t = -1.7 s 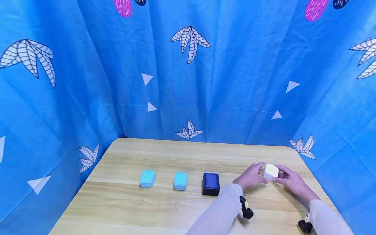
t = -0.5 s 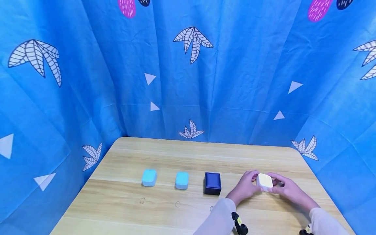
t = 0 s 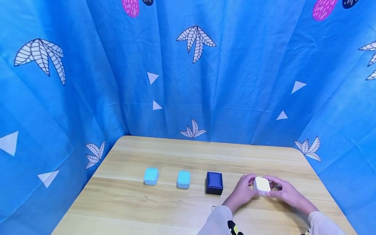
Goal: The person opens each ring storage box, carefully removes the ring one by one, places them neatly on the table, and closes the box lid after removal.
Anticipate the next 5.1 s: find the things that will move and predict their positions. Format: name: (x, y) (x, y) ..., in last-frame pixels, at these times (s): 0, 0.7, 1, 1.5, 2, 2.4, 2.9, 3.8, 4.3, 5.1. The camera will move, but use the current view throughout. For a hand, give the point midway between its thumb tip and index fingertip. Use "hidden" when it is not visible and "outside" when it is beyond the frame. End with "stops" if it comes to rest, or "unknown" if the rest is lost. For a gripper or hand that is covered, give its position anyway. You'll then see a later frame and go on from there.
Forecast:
white ring box: (262, 186) (256, 189) (254, 189) (252, 189) stops
left hand: (258, 186) (252, 188) (250, 189) (248, 189) stops
right hand: (264, 186) (257, 188) (255, 189) (254, 189) (253, 189) (254, 189) (254, 188) (256, 180) (257, 177) (255, 189)

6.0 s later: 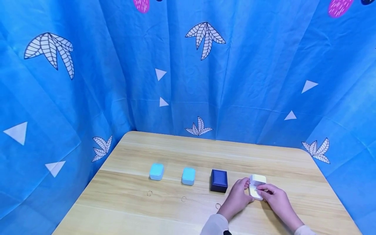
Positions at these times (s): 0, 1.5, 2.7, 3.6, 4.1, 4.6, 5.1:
thin metal ring: (256, 191) (259, 195) (259, 218) stops
right hand: (256, 190) (258, 195) (258, 217) (259, 204) (269, 179) (262, 177) (261, 178)

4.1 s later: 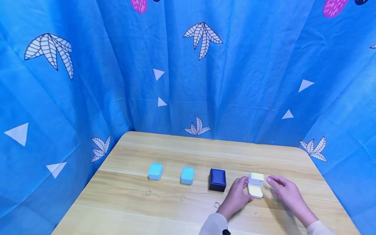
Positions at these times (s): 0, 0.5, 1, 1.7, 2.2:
right hand: (267, 178) (260, 175) (259, 176) (258, 179) (258, 183)

